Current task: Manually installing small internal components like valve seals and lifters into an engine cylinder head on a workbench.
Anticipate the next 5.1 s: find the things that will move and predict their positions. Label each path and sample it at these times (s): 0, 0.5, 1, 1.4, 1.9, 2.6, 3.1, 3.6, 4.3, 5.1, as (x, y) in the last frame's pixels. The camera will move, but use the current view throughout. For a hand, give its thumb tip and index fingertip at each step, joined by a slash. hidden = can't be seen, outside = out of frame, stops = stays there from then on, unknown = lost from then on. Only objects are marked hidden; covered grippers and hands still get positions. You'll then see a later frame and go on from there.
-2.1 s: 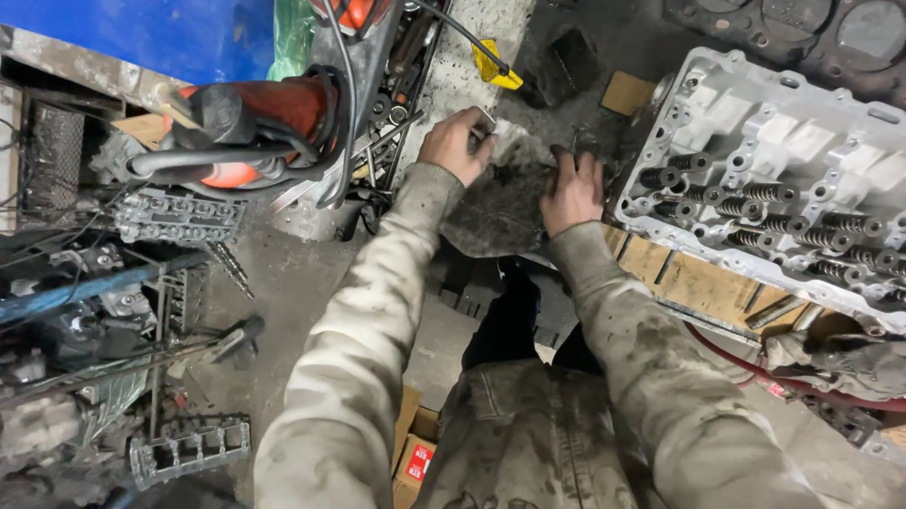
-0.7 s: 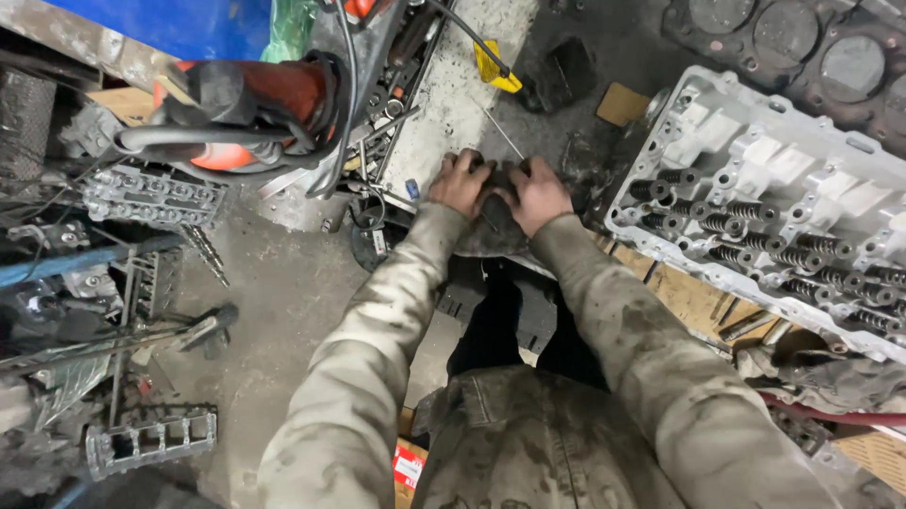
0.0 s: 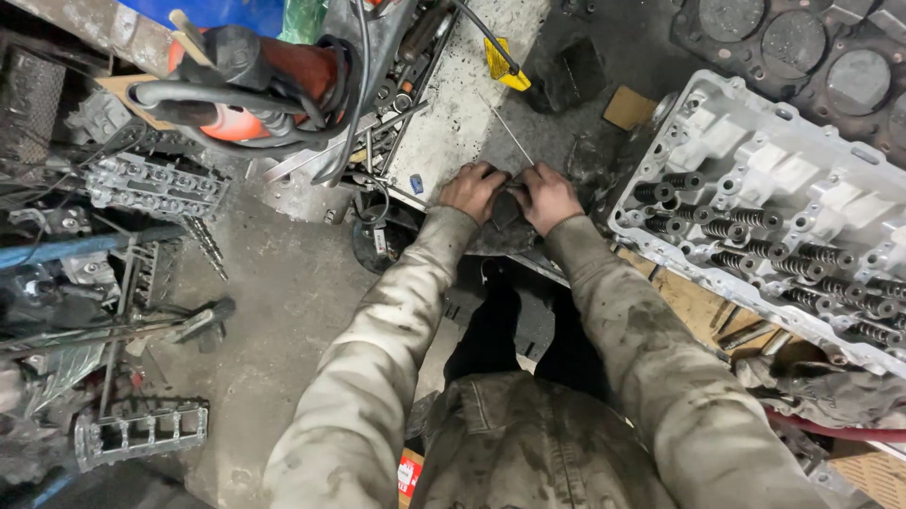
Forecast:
oil-stained grey cloth sheet: (505, 215) (495, 214) (487, 217) (488, 215) (483, 207) (486, 197) (493, 203) (493, 213) (474, 217) (463, 199)
left hand: (489, 199)/(501, 180) (488, 193)/(502, 174) (494, 187)/(499, 175) (489, 191)/(504, 175) (492, 190)/(507, 170) (492, 179)/(499, 159) (489, 189)/(494, 172) (487, 180)/(492, 174) (477, 175)/(473, 155) (479, 184)/(475, 174)
right hand: (516, 191)/(522, 182) (511, 190)/(517, 180) (514, 192)/(518, 180) (518, 190)/(522, 178) (517, 182)/(518, 171) (515, 181)/(511, 162) (517, 186)/(513, 167) (519, 183)/(521, 173) stops

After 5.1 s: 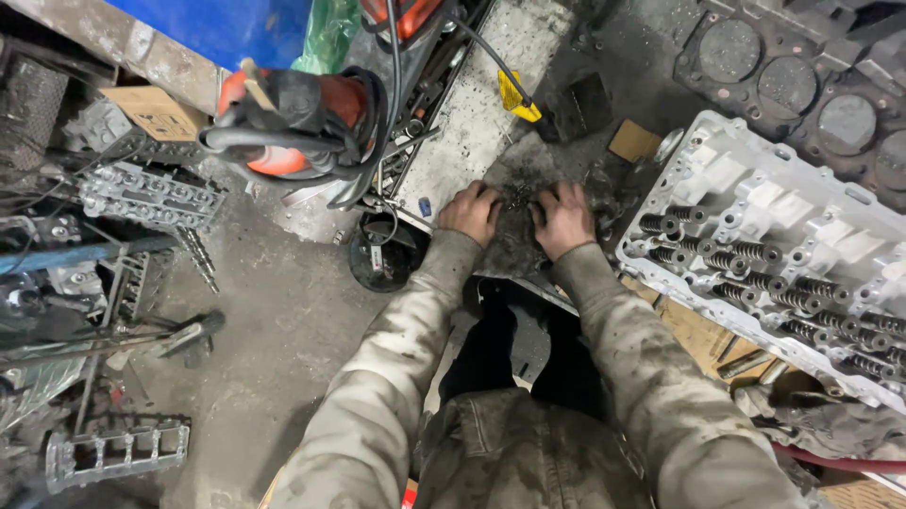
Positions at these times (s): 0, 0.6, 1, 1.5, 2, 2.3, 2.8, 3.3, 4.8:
oil-stained grey cloth sheet: (518, 215) (518, 251) stops
tiny metal valve keeper: hidden hidden (543, 272) (560, 290) (600, 304) (629, 322) hidden hidden hidden
left hand: (498, 209)/(495, 200) (515, 243)/(511, 234) (536, 274)/(534, 265) (553, 297)/(549, 288) (594, 302)/(587, 292) (616, 317)/(620, 309) (614, 297)/(615, 286) (613, 289)/(613, 275) (445, 257)/(445, 246)
right hand: (534, 211)/(539, 200) (539, 259)/(541, 253) (553, 284)/(562, 265) (568, 302)/(573, 294) (608, 309)/(612, 294) (641, 329)/(651, 319) (657, 286)/(663, 273) (661, 298)/(665, 276) (626, 260)/(609, 243)

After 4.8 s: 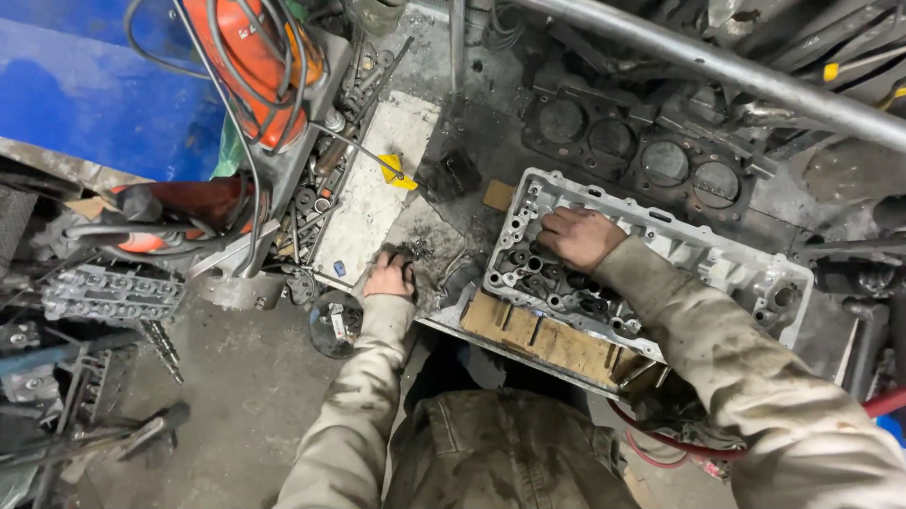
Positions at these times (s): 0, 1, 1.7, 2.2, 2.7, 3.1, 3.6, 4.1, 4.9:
tiny metal valve keeper: hidden hidden hidden hidden hidden hidden hidden (545, 294) (564, 306)
left hand: (409, 270)/(407, 260) (414, 283)/(408, 272) (549, 291)/(547, 286) (563, 295)/(562, 293) (438, 257)/(428, 240) (438, 263)/(432, 250) (445, 264)/(436, 254) (529, 301)/(531, 292) (555, 309)/(554, 301)
right hand: (563, 246)/(546, 234) (627, 212)/(617, 221) (564, 305)/(570, 289) (584, 304)/(587, 292) (562, 249)/(566, 242) (559, 251)/(570, 237) (537, 288)/(544, 279) (556, 311)/(564, 296) (573, 320)/(581, 309)

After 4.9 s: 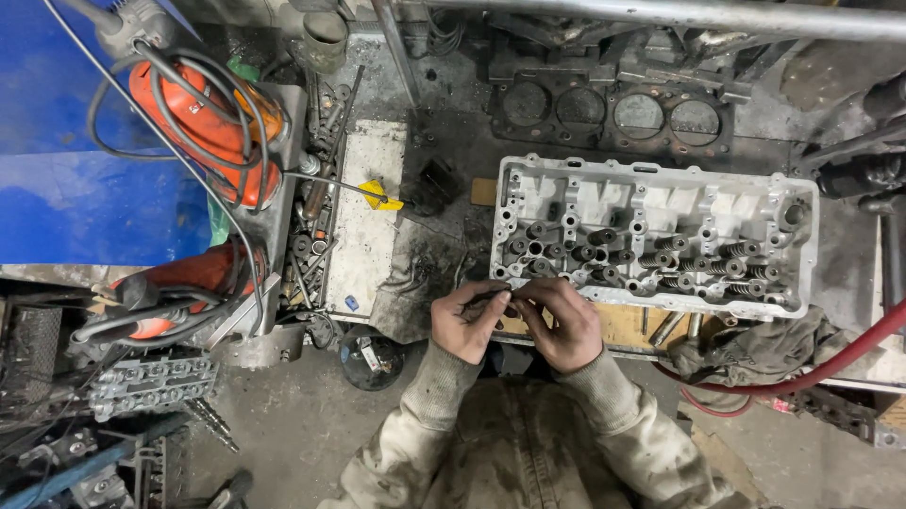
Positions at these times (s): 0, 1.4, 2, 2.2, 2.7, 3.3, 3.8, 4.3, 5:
left hand: (504, 297)/(505, 287) (507, 308)/(510, 303) (483, 259)/(481, 253) (480, 268)/(476, 261) (467, 265)/(466, 259) (471, 267)/(468, 262) (468, 264)/(465, 258) (480, 261)/(479, 255) (479, 265)/(476, 258)
right hand: (520, 303)/(522, 291) (522, 317)/(524, 305) (526, 255)/(529, 245) (520, 260)/(526, 251) (515, 265)/(522, 246) (513, 252)/(519, 240) (506, 249)/(507, 233) (497, 257)/(501, 230) (502, 261)/(504, 240)

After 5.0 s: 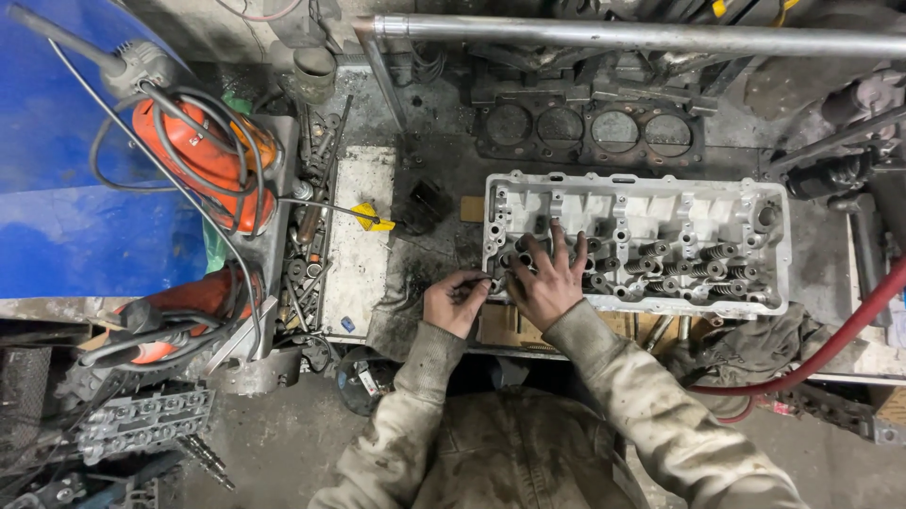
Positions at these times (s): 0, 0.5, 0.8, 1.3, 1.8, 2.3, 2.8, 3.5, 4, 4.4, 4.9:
left hand: (486, 284)/(484, 276) (485, 288)/(484, 282) (488, 286)/(491, 280) (496, 295)/(498, 293) (476, 288)/(471, 280) (473, 286)/(472, 275) (405, 305)/(400, 297) (413, 312)/(399, 306) (411, 306)/(399, 300) (412, 309)/(400, 307) (476, 282)/(474, 272)
right hand: (509, 279)/(511, 259) (507, 284)/(514, 265) (511, 292)/(510, 269) (508, 300)/(507, 287) (549, 263)/(556, 255) (539, 284)/(543, 270) (538, 284)/(538, 269) (543, 282)/(548, 261) (540, 276)/(543, 259) (543, 274)/(544, 262) (550, 277)/(555, 265)

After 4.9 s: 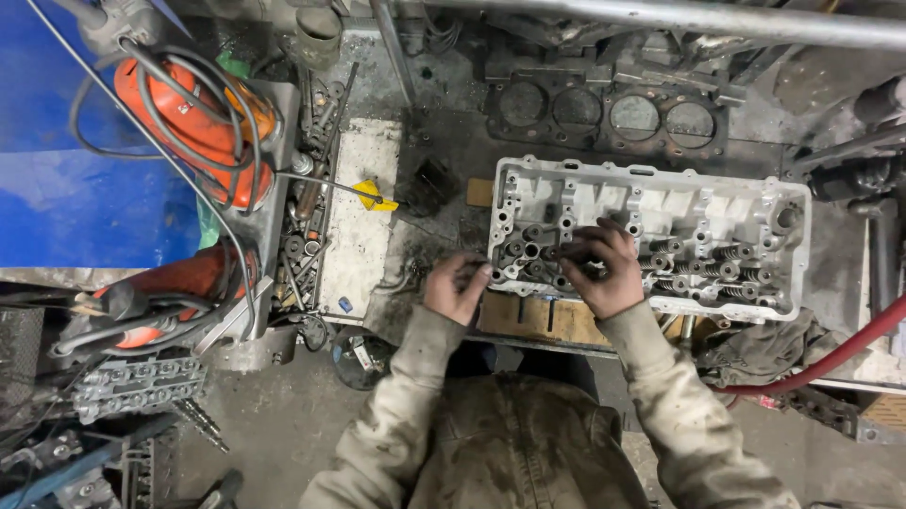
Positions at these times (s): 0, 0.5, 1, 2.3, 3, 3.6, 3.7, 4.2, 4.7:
crumpled dark greasy rag: (767, 348) (767, 348) (767, 348) (767, 348) (767, 348) (767, 348) (767, 348) (767, 348) (788, 373)
tiny metal valve keeper: (490, 266) (544, 273) (551, 262) hidden hidden hidden hidden hidden hidden
left hand: (489, 271)/(487, 261) (536, 275)/(532, 267) (535, 268)/(528, 263) (529, 282)/(529, 250) (533, 281)/(533, 246) (514, 279)/(514, 250) (510, 279)/(511, 249) (516, 291)/(519, 272) (673, 387)/(676, 367)
right hand: (566, 267)/(571, 255) (554, 285)/(561, 274) (558, 271)/(565, 260) (548, 281)/(547, 264) (544, 282)/(545, 271) (536, 270)/(544, 255) (539, 272)/(545, 256) (552, 268)/(554, 254) (709, 367)/(741, 348)

